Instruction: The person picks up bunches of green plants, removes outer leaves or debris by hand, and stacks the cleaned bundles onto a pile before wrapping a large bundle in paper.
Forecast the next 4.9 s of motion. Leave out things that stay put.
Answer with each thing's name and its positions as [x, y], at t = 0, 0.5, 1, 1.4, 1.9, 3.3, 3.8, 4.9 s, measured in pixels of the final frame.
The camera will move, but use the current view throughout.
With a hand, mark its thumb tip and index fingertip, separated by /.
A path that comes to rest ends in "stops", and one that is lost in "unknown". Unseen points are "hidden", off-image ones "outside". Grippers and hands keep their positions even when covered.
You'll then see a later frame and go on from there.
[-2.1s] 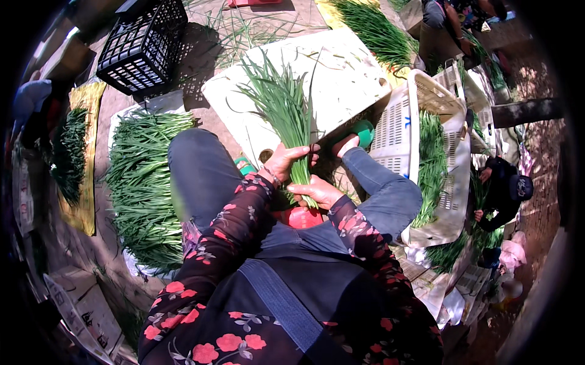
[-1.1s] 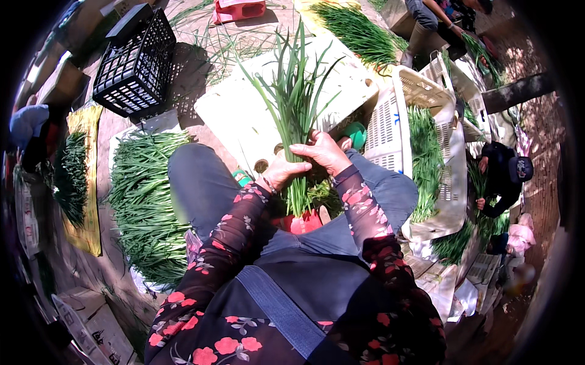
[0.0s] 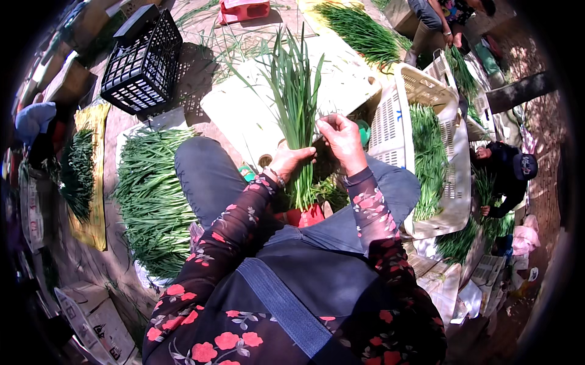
small bunch of green chives: [298, 120] [293, 112] [294, 113] [293, 116] [298, 97] [183, 182] [175, 186] [175, 185]
left hand: [313, 150]/[311, 141] [311, 148]/[308, 141] [312, 147]/[309, 139] [309, 145]/[308, 138] [309, 131]/[308, 129] [146, 186]/[160, 167] [144, 189]/[157, 171] [143, 191]/[156, 171]
right hand: [319, 123]/[320, 124] [297, 125]/[302, 122] [302, 123]/[306, 121] [315, 130]/[314, 134] [333, 164]/[332, 168] [286, 166]/[286, 167] [216, 188]/[215, 190] [221, 170]/[222, 162]

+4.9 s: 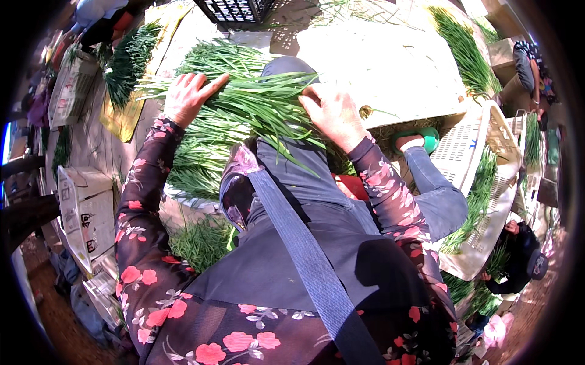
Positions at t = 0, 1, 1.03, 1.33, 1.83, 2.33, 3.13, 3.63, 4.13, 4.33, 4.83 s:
small bunch of green chives: [242, 97] [241, 98] [241, 98] [243, 101] [244, 100] [247, 100] [245, 102] [243, 104] [247, 102] stops
right hand: [304, 100]/[308, 94] [301, 117]/[303, 110] [300, 116]/[302, 109] [341, 97]/[338, 112] [309, 92]/[302, 89] [326, 79]/[324, 72] [293, 122]/[296, 118] [344, 160]/[345, 156] [283, 146]/[289, 142] [287, 153]/[292, 147] [321, 124]/[322, 122]

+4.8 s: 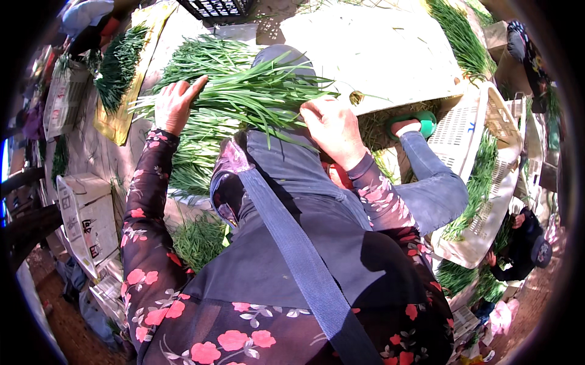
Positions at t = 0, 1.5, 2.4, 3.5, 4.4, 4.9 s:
right hand: [306, 114]/[308, 111] [292, 109]/[301, 100] [298, 107]/[300, 103] [313, 116]/[317, 109] [360, 104]/[357, 110] [335, 87]/[338, 77]

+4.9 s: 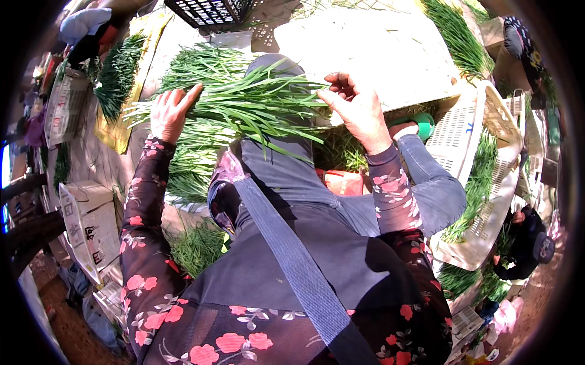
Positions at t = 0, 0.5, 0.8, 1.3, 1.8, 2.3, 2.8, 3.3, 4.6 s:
small bunch of green chives: [229, 103] [223, 111] [212, 111] [216, 113] [215, 116] [212, 116] [213, 118] [210, 120] [162, 185]
left hand: [184, 102]/[202, 83] [175, 112]/[192, 94] [167, 115]/[184, 97] [169, 107]/[187, 88] [167, 115]/[185, 94] [171, 114]/[189, 95] [164, 119]/[180, 99] [158, 122]/[177, 99] [182, 180]/[180, 186]
right hand: [326, 95]/[330, 85] [366, 127]/[371, 133] [365, 117]/[368, 114] [373, 115]/[377, 111] [301, 106]/[302, 102] [289, 104]/[293, 100] [359, 105]/[359, 108] [338, 117]/[336, 117] [351, 147]/[355, 145]

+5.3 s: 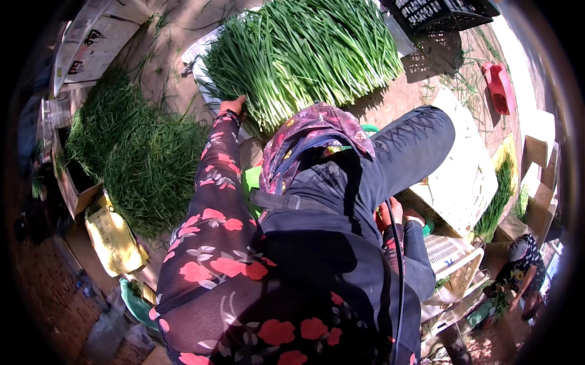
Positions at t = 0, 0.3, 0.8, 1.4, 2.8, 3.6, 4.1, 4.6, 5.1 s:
left hand: [244, 97]/[242, 105] [253, 110]/[246, 111] [255, 104]/[250, 106] [260, 75]/[236, 87] [333, 135]/[327, 129] [384, 109]/[380, 101] [228, 127]/[222, 127] [230, 139]/[225, 141] [228, 142]/[218, 139]
right hand: [380, 200]/[382, 202] [381, 202]/[383, 203] [379, 201]/[380, 202] [376, 200]/[376, 201] [443, 210]/[442, 211] [429, 203]/[429, 202] [425, 201]/[428, 197] [429, 104]/[429, 104] [420, 68]/[420, 71]

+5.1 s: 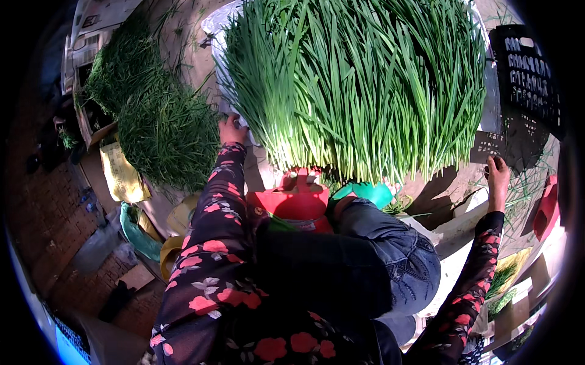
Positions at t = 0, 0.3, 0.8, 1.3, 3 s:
large stack of cleaned green chives: [352, 82] [352, 82] [373, 75] [354, 68] [408, 128]
white wrapping sheet: [491, 91] [488, 98] [482, 101] [456, 45] [419, 53]
left hand: [242, 131]/[233, 123] [229, 136]/[226, 136] [230, 123]/[226, 119] [222, 103]/[226, 111] [436, 65]/[444, 55]
right hand: [491, 157]/[489, 157] [495, 140]/[497, 141] [493, 94]/[500, 98] [467, 79]/[461, 80] [454, 88]/[453, 85]

